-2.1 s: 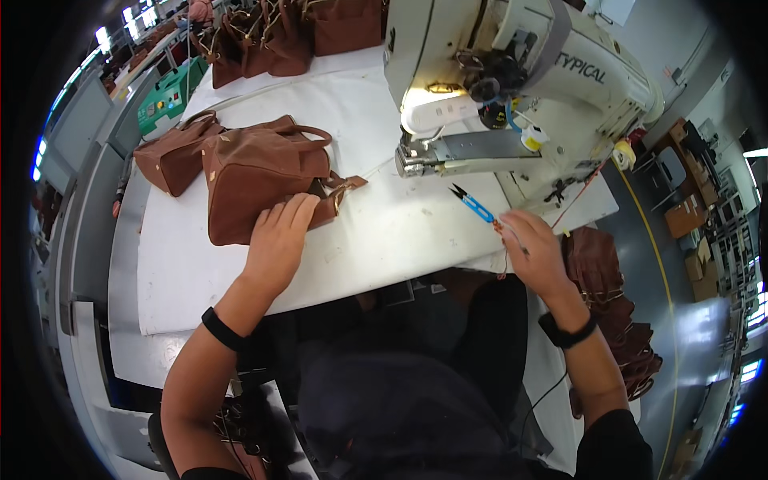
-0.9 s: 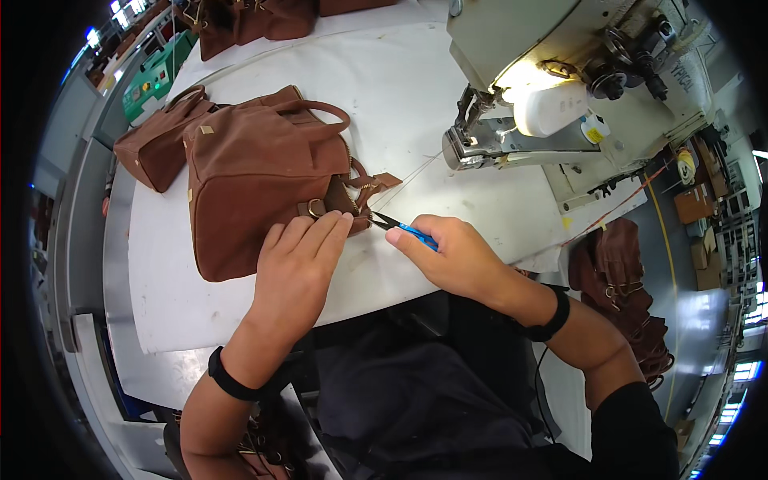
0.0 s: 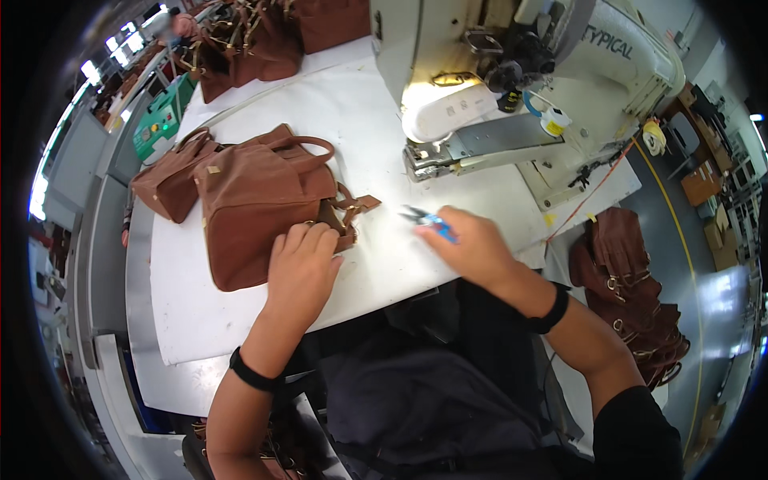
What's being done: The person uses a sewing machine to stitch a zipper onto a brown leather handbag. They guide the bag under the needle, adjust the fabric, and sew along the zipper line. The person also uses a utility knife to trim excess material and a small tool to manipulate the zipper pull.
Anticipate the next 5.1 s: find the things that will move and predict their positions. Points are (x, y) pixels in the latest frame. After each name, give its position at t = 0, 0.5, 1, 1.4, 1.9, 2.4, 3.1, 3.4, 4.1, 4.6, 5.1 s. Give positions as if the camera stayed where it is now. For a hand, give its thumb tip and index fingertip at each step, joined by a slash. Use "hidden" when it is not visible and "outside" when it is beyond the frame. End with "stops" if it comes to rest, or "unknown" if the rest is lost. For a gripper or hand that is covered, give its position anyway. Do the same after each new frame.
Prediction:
brown leather handbag: (264, 204) (254, 202) (270, 269) (268, 262) (271, 263) (270, 272) (253, 281) (266, 267) (286, 241) (302, 62) (385, 14)
blue thread snips: (432, 222) (491, 200) (491, 200) (489, 202) (490, 202) (494, 200) (496, 200) (487, 201) (494, 204) (507, 219) (515, 225)
left hand: (333, 253)/(335, 236) (144, 254)/(145, 234) (132, 289)/(154, 280) (137, 348)/(150, 305) (137, 341)/(148, 311) (151, 347)/(148, 314) (199, 356)/(173, 319) (199, 368)/(140, 325) (214, 280)/(230, 226) (278, 48)/(273, 49) (386, 54)/(359, 22)
right hand: (424, 229)/(443, 230) (486, 200)/(491, 196) (485, 202)/(490, 198) (485, 204)/(491, 200) (486, 202)/(491, 199) (489, 199)/(493, 196) (493, 199)/(495, 198) (485, 202)/(488, 198) (488, 205)/(493, 202) (499, 214)/(502, 209) (503, 233)/(509, 229)

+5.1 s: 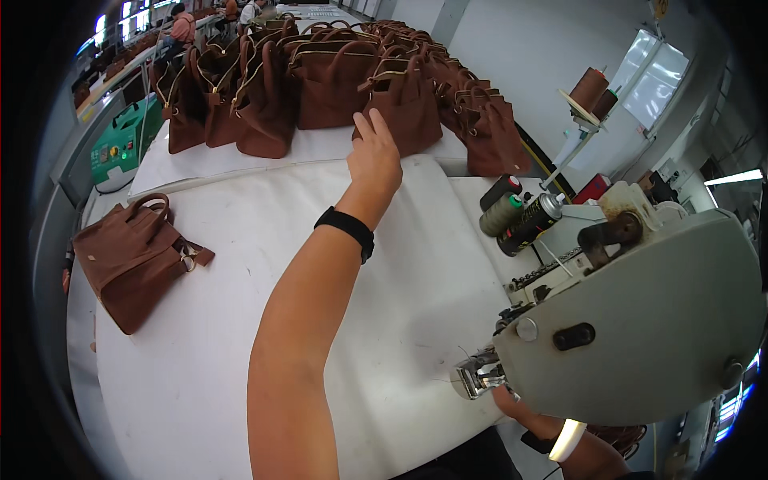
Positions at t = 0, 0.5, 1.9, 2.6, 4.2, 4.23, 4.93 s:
brown leather handbag: (132, 262) (132, 262) (186, 424) (209, 397) (299, 425) (301, 414) (336, 377)
blue thread snips: (503, 371) (505, 370) (487, 358) (484, 362) (512, 361) stops
left hand: (394, 161)/(373, 112) (355, 222)/(342, 192) (252, 403)/(221, 372) (170, 471)/(159, 443) (256, 445)/(273, 411) (259, 429)/(276, 396) (379, 259)/(386, 243)
right hand: (493, 380)/(499, 376) (495, 370)/(503, 375) (482, 358)/(488, 353) (478, 362)/(484, 358) unknown

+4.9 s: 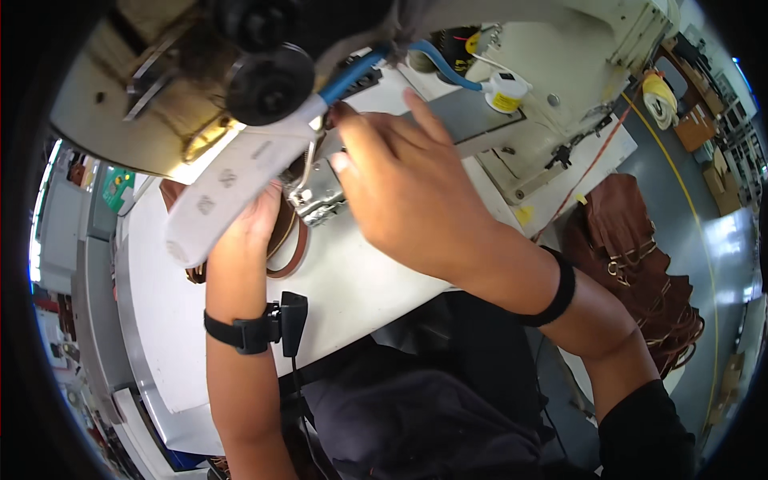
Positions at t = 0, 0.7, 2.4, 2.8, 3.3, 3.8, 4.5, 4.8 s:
brown leather handbag: (192, 222) (199, 222) (220, 203) (208, 209) (201, 215) (196, 220) (190, 225) (184, 217)
left hand: (239, 123)/(255, 109) (252, 133)/(270, 113) (273, 186)/(291, 155) (261, 194)/(278, 162) (272, 205)/(274, 175) (271, 206)/(268, 176) (319, 224)/(299, 227) (283, 216)/(275, 225)
right hand: (344, 163)/(339, 115) (321, 167)/(322, 158) (326, 153)/(329, 143) (329, 149)/(337, 150) (335, 166)/(334, 144) (334, 164)/(335, 151) (330, 160)/(329, 140) (332, 161)/(330, 141)

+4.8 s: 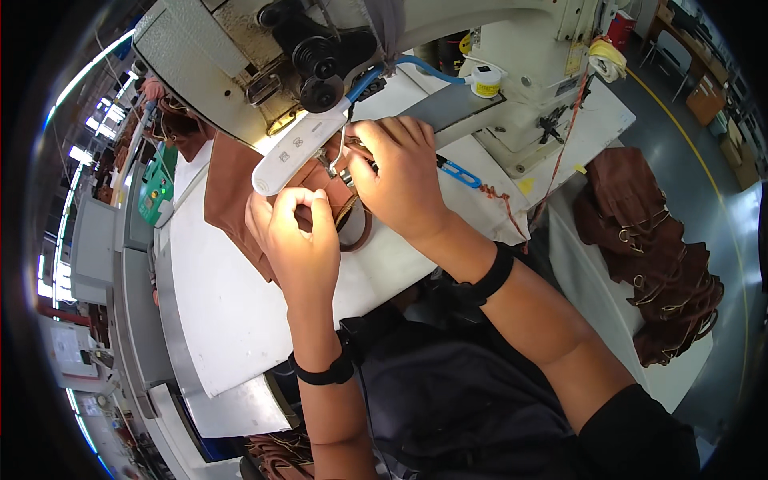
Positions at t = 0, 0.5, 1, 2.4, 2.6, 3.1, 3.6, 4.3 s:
brown leather handbag: (240, 199) (250, 207) (254, 198) (255, 193) (253, 192) (250, 194) (256, 196) (264, 196)
left hand: (320, 195)/(314, 203) (344, 215)/(328, 191) (325, 219)/(335, 185) (320, 218)/(334, 188) (318, 216)/(333, 187) (315, 215)/(331, 186) (318, 216)/(333, 188) (323, 219)/(335, 187)
right hand: (355, 151)/(353, 136) (358, 145)/(356, 133) (376, 133)/(373, 129) outside outside outside outside (639, 56)/(621, 49)

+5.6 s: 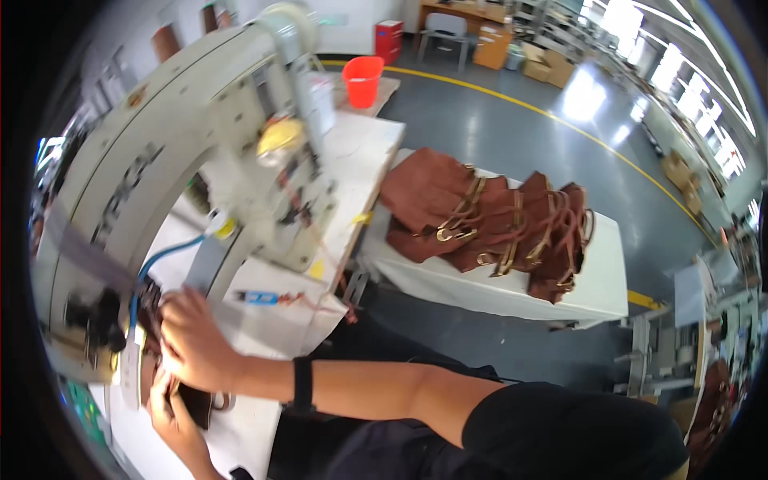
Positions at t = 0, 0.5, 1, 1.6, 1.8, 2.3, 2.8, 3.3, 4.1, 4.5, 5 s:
brown leather handbag: (174, 386) (149, 399) (144, 400) stops
left hand: (172, 392)/(168, 374) (192, 392)/(177, 362) (193, 392)/(182, 364) (191, 389)/(183, 365) (192, 388)/(182, 363) (189, 379)/(181, 363) (192, 377)/(185, 363) (188, 377)/(184, 365) (190, 372)/(185, 366) stops
right hand: (168, 349)/(173, 342) (203, 364)/(205, 372) (195, 365)/(199, 374) (190, 358)/(194, 365) (189, 356)/(192, 361) (190, 351)/(194, 362) (190, 350)/(197, 359) (190, 346)/(201, 357) (174, 335)/(188, 342) (179, 339)/(188, 340) (179, 339)/(191, 341)

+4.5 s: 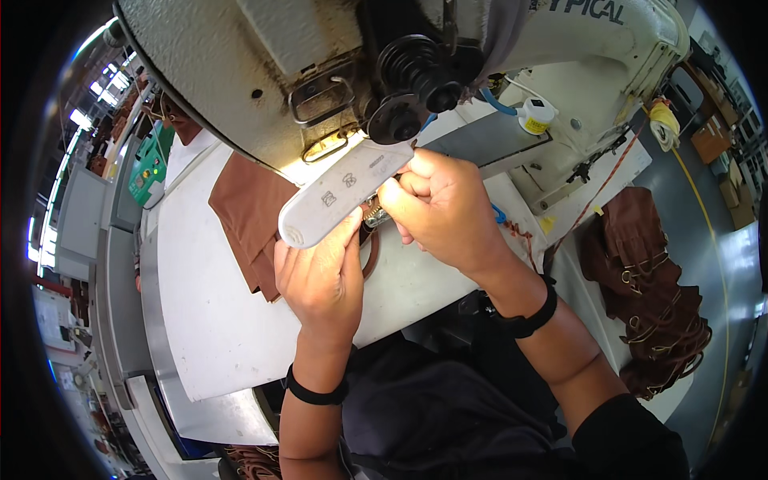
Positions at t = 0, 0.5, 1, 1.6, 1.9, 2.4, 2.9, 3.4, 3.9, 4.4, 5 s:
brown leather handbag: (254, 216) (251, 214) (245, 216) (250, 212) (256, 210) (258, 198) (247, 218) (248, 215) (254, 205) (259, 206) (263, 188)
left hand: (352, 226)/(356, 215) (346, 221)/(348, 210) (330, 226)/(346, 206) (332, 224)/(346, 204) (333, 224)/(346, 206) (340, 229)/(347, 213) (337, 232)/(341, 216) (330, 222)/(344, 207) (334, 224)/(348, 207) (351, 236)/(351, 212) (336, 202)/(342, 181)
right hand: (379, 184)/(387, 193) (379, 185)/(388, 196) (378, 183)/(383, 194) (378, 178)/(382, 190) (531, 143)/(513, 124) outside (674, 3)/(665, 1) (685, 37)/(666, 39) (685, 36)/(670, 38) (669, 36)/(660, 42) (690, 54)/(681, 49)

